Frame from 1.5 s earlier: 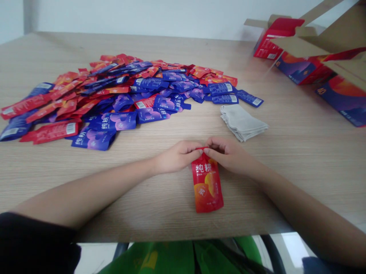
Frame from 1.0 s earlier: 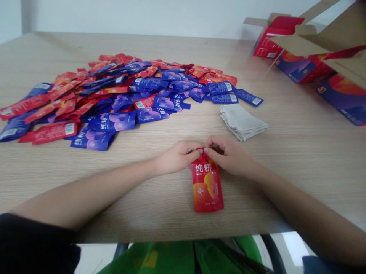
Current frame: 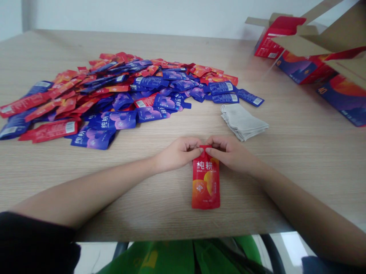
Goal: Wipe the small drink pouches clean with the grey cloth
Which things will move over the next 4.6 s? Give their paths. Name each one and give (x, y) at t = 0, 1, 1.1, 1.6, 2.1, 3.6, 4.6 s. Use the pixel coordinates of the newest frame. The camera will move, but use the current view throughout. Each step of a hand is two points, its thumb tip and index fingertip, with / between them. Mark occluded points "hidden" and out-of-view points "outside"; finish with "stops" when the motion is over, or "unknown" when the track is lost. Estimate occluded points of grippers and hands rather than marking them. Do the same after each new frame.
left hand: (206, 151)/(203, 158) (204, 154)/(196, 159) (205, 155)/(195, 159) (203, 153)/(198, 158) (204, 154)/(198, 157) (202, 152)/(203, 157) (204, 143)/(201, 153)

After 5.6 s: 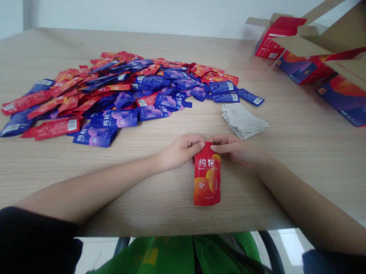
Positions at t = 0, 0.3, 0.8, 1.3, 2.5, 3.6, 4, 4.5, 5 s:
red drink pouch: (207, 174) (204, 174) (204, 171) (205, 174) (207, 176) (207, 169) (207, 166) (207, 168) (207, 171)
left hand: (207, 145)/(204, 154) (207, 145)/(204, 155) (205, 141)/(199, 152) (207, 147)/(204, 153) (204, 147)/(200, 155) (205, 144)/(202, 152) (206, 144)/(204, 151) (206, 147)/(205, 155) (207, 154)/(206, 157)
right hand: (209, 150)/(208, 151) (210, 151)/(207, 154) (203, 144)/(208, 152) (202, 148)/(206, 152) (205, 146)/(207, 152) (206, 142)/(210, 152) (205, 146)/(206, 153) (205, 148)/(205, 154) (204, 155)/(203, 156)

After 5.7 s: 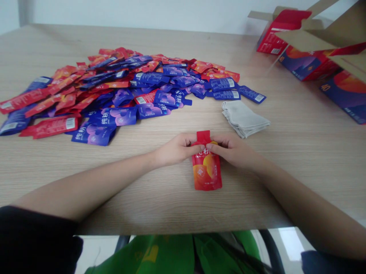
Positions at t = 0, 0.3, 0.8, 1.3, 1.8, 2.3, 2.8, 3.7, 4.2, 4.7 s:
red drink pouch: (206, 162) (205, 155) (205, 152) (206, 146) (206, 141) (206, 138) (207, 132) (206, 147) (206, 146) (210, 145)
left hand: (208, 149)/(210, 152) (209, 147)/(209, 153) (210, 149)/(208, 159) (209, 150)/(208, 158) (211, 155)/(205, 160) (212, 154)/(203, 160) (212, 152)/(204, 159) (208, 150)/(209, 156) (206, 148)/(209, 152) (207, 149)/(210, 145)
right hand: (205, 147)/(204, 155) (205, 141)/(206, 151) (205, 141)/(207, 150) (205, 140)/(204, 146) (205, 140)/(204, 144) (205, 142)/(203, 143) (203, 146)/(202, 144) (203, 144)/(208, 156) (204, 144)/(208, 155) (209, 143)/(202, 141)

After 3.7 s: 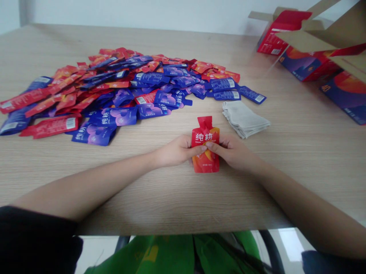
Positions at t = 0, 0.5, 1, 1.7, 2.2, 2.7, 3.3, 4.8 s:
red drink pouch: (206, 147) (206, 146) (210, 145) (209, 151) (212, 158) (209, 157) (207, 151) (209, 136)
grey cloth: (245, 119) (245, 119) (245, 119) (245, 119) (245, 119) (245, 119) (238, 116) (237, 114)
left hand: (208, 150)/(210, 156) (206, 149)/(210, 152) (207, 149)/(210, 145) (206, 157)/(209, 142) (205, 158)/(216, 151) (202, 152)/(205, 150) (199, 149)/(212, 146) (199, 153)/(196, 132)
right hand: (204, 145)/(208, 156) (204, 145)/(208, 155) (209, 143)/(203, 141) (213, 145)/(204, 144) (216, 151)/(208, 148) (221, 150)/(208, 144) (241, 119)/(237, 112) (238, 124)/(238, 110)

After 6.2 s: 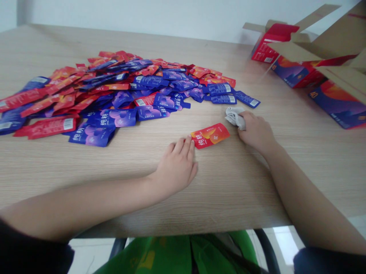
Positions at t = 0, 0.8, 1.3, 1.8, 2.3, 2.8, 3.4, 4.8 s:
red drink pouch: (208, 136) (207, 139) (219, 130) (207, 138) (210, 137) (211, 137) (207, 139) (206, 138)
grey cloth: (235, 118) (212, 124) (195, 135) (211, 126) (226, 119) (206, 132) (217, 128) (218, 129)
right hand: (239, 128)/(237, 115) (216, 135)/(208, 119) (199, 146)/(195, 130) (212, 135)/(211, 122) (228, 125)/(222, 109) (208, 148)/(194, 132) (217, 139)/(208, 125) (216, 139)/(208, 126)

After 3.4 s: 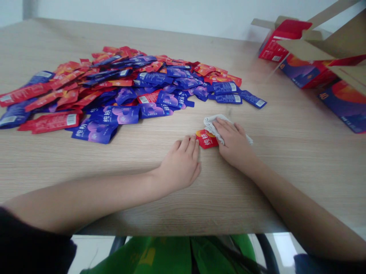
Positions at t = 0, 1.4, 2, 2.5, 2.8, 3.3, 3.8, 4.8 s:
red drink pouch: (210, 139) (210, 138) (223, 130) (204, 141) (203, 141) (206, 141) (208, 141) (224, 132)
grey cloth: (221, 128) (222, 129) (208, 135) (215, 134) (212, 132) (205, 133) (218, 130) (208, 135)
left hand: (200, 163)/(198, 142) (200, 163)/(198, 142) (200, 162)/(197, 144) (200, 162)/(198, 142) (200, 163)/(198, 143) (200, 162)/(198, 150) (198, 163)/(197, 144) (200, 163)/(196, 149)
right hand: (220, 140)/(212, 124) (219, 139)/(211, 125) (205, 149)/(198, 133) (208, 146)/(211, 128) (206, 144)/(208, 128) (202, 146)/(201, 131) (212, 138)/(214, 125) (200, 148)/(199, 133)

